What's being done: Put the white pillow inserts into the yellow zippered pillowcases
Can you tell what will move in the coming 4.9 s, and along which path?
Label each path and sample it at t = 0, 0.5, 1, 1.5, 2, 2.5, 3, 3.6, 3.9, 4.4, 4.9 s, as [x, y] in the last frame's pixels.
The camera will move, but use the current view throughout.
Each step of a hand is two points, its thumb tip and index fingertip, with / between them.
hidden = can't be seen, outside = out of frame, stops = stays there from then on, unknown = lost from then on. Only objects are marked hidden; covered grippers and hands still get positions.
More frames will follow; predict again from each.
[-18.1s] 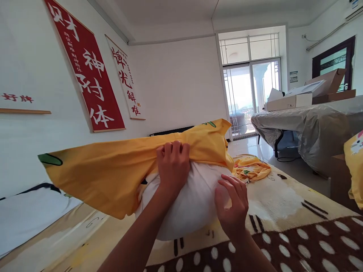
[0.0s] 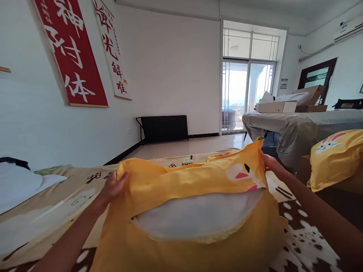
yellow zippered pillowcase: [190, 215] [194, 208] [198, 225] [198, 220] [198, 212] [196, 220] [205, 218] [205, 209] [212, 215] [222, 208] [225, 213]
white pillow insert: [199, 215] [198, 166] [199, 178] [198, 184] [196, 172] [196, 191] [189, 185] [185, 194] [194, 190] [183, 203] [187, 205]
right hand: [259, 154]/[256, 159] [241, 182]/[241, 192] [264, 193]/[268, 201] [226, 193]/[225, 194] [237, 161]/[240, 158] [229, 188]/[233, 196] [225, 182]/[230, 185] [235, 190]/[236, 189] [239, 172]/[240, 174] [241, 178]/[237, 171] [249, 175]/[242, 172]

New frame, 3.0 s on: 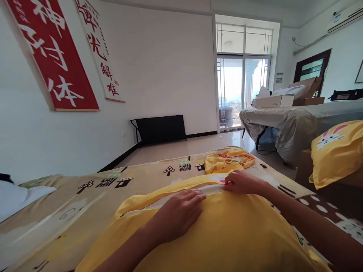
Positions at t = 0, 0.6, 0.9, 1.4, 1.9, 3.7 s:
yellow zippered pillowcase: [204, 230] [204, 218] [212, 225] [223, 214] [226, 220] [222, 217]
white pillow insert: [184, 193] [181, 204] [191, 198] [180, 212] [184, 215] [178, 219]
left hand: [198, 208]/[205, 201] [238, 226]/[237, 207] [249, 208]/[242, 198] [246, 189]/[249, 201] [248, 193]/[248, 194] [239, 179]/[240, 175]
right hand: [225, 186]/[230, 189] [236, 194]/[237, 193] [239, 174]/[241, 175] [242, 180]/[237, 173] [250, 176]/[243, 173] [247, 175]/[242, 171]

